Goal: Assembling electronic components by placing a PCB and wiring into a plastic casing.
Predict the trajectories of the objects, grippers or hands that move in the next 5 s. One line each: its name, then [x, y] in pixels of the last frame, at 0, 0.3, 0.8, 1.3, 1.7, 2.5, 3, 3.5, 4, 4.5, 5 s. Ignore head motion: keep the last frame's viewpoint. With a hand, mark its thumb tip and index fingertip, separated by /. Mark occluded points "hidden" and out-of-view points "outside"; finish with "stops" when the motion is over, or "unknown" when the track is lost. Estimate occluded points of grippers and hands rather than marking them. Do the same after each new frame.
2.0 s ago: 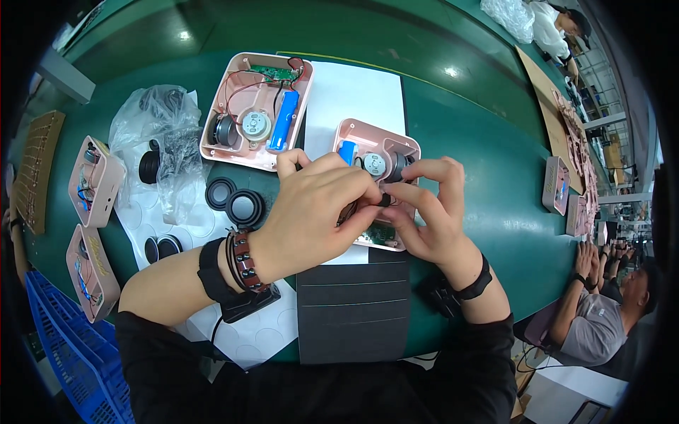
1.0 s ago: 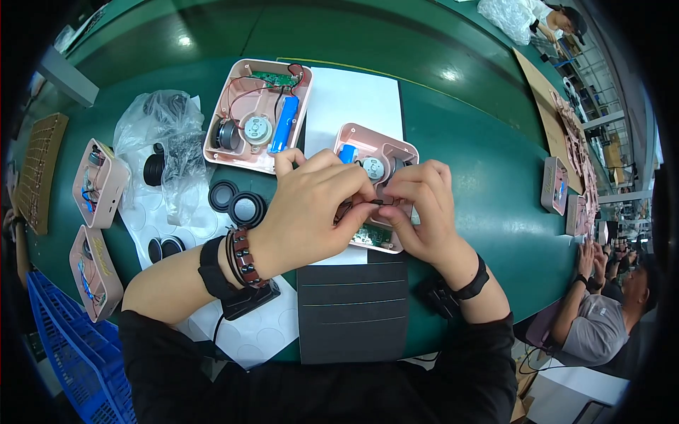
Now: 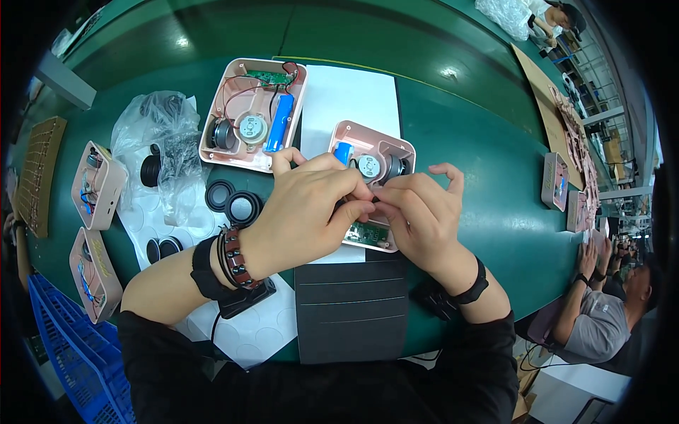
pink speaker casing with electronics: [369, 182] [369, 182] [370, 186] [369, 186] [369, 190] [367, 174] [362, 176] [355, 179] [384, 170] [542, 170] [542, 170]
black foam tape strip: [375, 198] [375, 199] [374, 204] [369, 204] hidden hidden hidden [351, 186] [385, 178] hidden hidden
left hand: [361, 207]/[359, 206] [363, 205]/[360, 200] [355, 203]/[354, 202] [352, 201]/[351, 201] [349, 207]/[346, 209] [346, 186]/[347, 186] [339, 184]/[348, 180] [308, 196]/[314, 172] [315, 310]/[327, 285] [307, 271]/[326, 237] [243, 162]/[253, 149]
right hand: [377, 202]/[383, 198] [379, 200]/[384, 200] [385, 200]/[391, 197] [378, 208]/[381, 198] [372, 217]/[375, 211] [375, 190]/[374, 183] [365, 191]/[366, 184] [367, 218]/[372, 199] [382, 227]/[401, 200] [453, 217]/[468, 187] [364, 243]/[368, 229]

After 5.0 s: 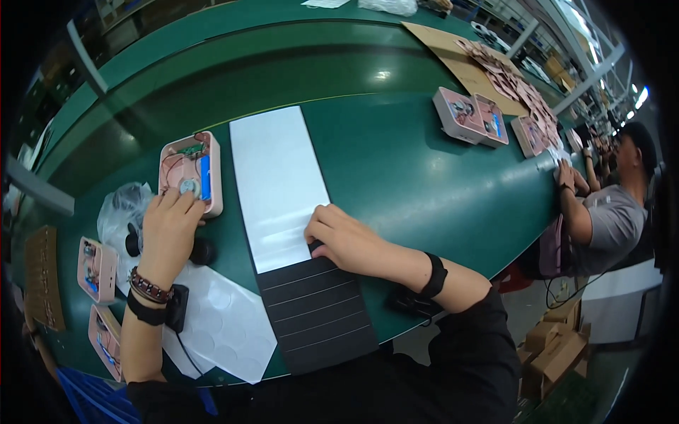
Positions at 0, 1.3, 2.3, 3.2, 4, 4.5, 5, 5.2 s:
pink speaker casing with electronics: [191, 176] [277, 257] stops
black foam tape strip: [315, 249] [269, 206] [256, 201] hidden hidden hidden hidden hidden
left hand: [195, 219]/[198, 208] [276, 263]/[260, 245] [273, 257]/[270, 244] [275, 246]/[273, 239] [275, 252]/[273, 244] [278, 250]/[275, 245] stops
right hand: [315, 252]/[312, 239] [306, 249]/[273, 218] [297, 247]/[264, 209] [308, 239]/[271, 233] [297, 253]/[251, 245] [302, 254]/[260, 242] [310, 240]/[296, 230] [315, 237]/[301, 234]

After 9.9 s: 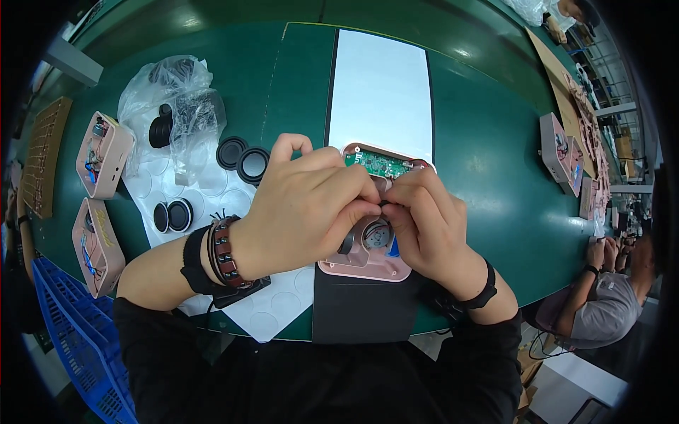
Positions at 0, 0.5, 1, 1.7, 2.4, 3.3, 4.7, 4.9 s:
left hand: [362, 207]/[361, 204] [366, 207]/[366, 205] [368, 201]/[361, 197] [369, 207]/[364, 202] [363, 219]/[364, 218] [359, 193]/[366, 190] [350, 207]/[362, 197] [353, 209]/[366, 196]
right hand: [387, 202]/[391, 196] [388, 206]/[391, 201] [382, 202]/[394, 191] [389, 206]/[391, 197] [393, 223]/[396, 216] [396, 194]/[394, 188] [398, 210]/[403, 199] [398, 216]/[404, 198]

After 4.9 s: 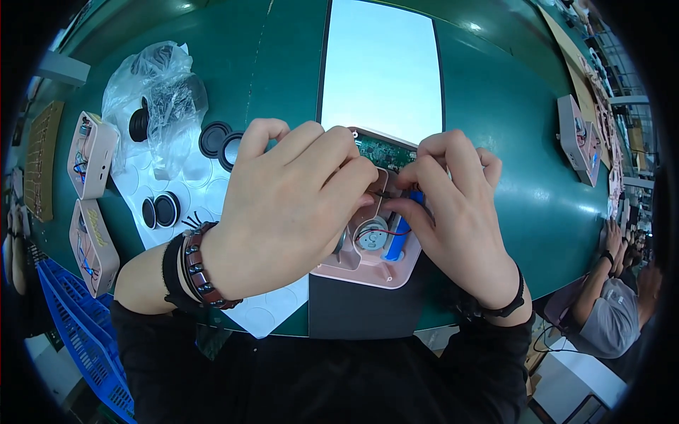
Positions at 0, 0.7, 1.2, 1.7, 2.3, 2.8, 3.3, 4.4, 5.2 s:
pink speaker casing with electronics: [376, 208] [370, 199] [551, 221] [590, 218] stops
pink speaker casing with electronics: [93, 247] [93, 247] [93, 247] [93, 247] [93, 241] [86, 244] [90, 244] [59, 236] [336, 162]
black foam tape strip: [390, 194] [363, 187] hidden hidden hidden hidden hidden hidden hidden
left hand: [347, 196]/[360, 181] [314, 311]/[341, 300] [306, 314]/[333, 295] [285, 283]/[302, 257] [94, 225]/[69, 214] [71, 238]/[68, 228] [67, 238]/[74, 227] [44, 261]/[49, 253] [299, 77]/[311, 34]
right hand: [401, 202]/[406, 182] [364, 279]/[376, 274] [530, 254]/[534, 252] [572, 232]/[582, 226] [321, 218]/[273, 175] unknown

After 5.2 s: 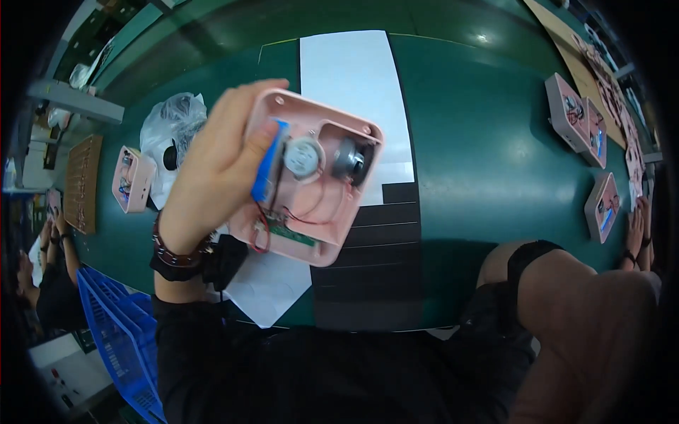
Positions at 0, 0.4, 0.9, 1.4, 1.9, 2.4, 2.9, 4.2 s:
pink speaker casing with electronics: [306, 176] [312, 167] [349, 220] [436, 167] [453, 152] [477, 132] [450, 127] [454, 127]
pink speaker casing with electronics: [133, 179] [133, 179] [133, 179] [151, 167] [113, 129] [353, 162] [343, 125] [344, 122]
left hand: [274, 119]/[283, 86] [301, 125]/[300, 86] [243, 122]/[254, 95] [141, 137]/[146, 136] [91, 151]/[96, 121] [302, 186]/[305, 147] [318, 163]/[296, 126] [346, 217]/[358, 197]

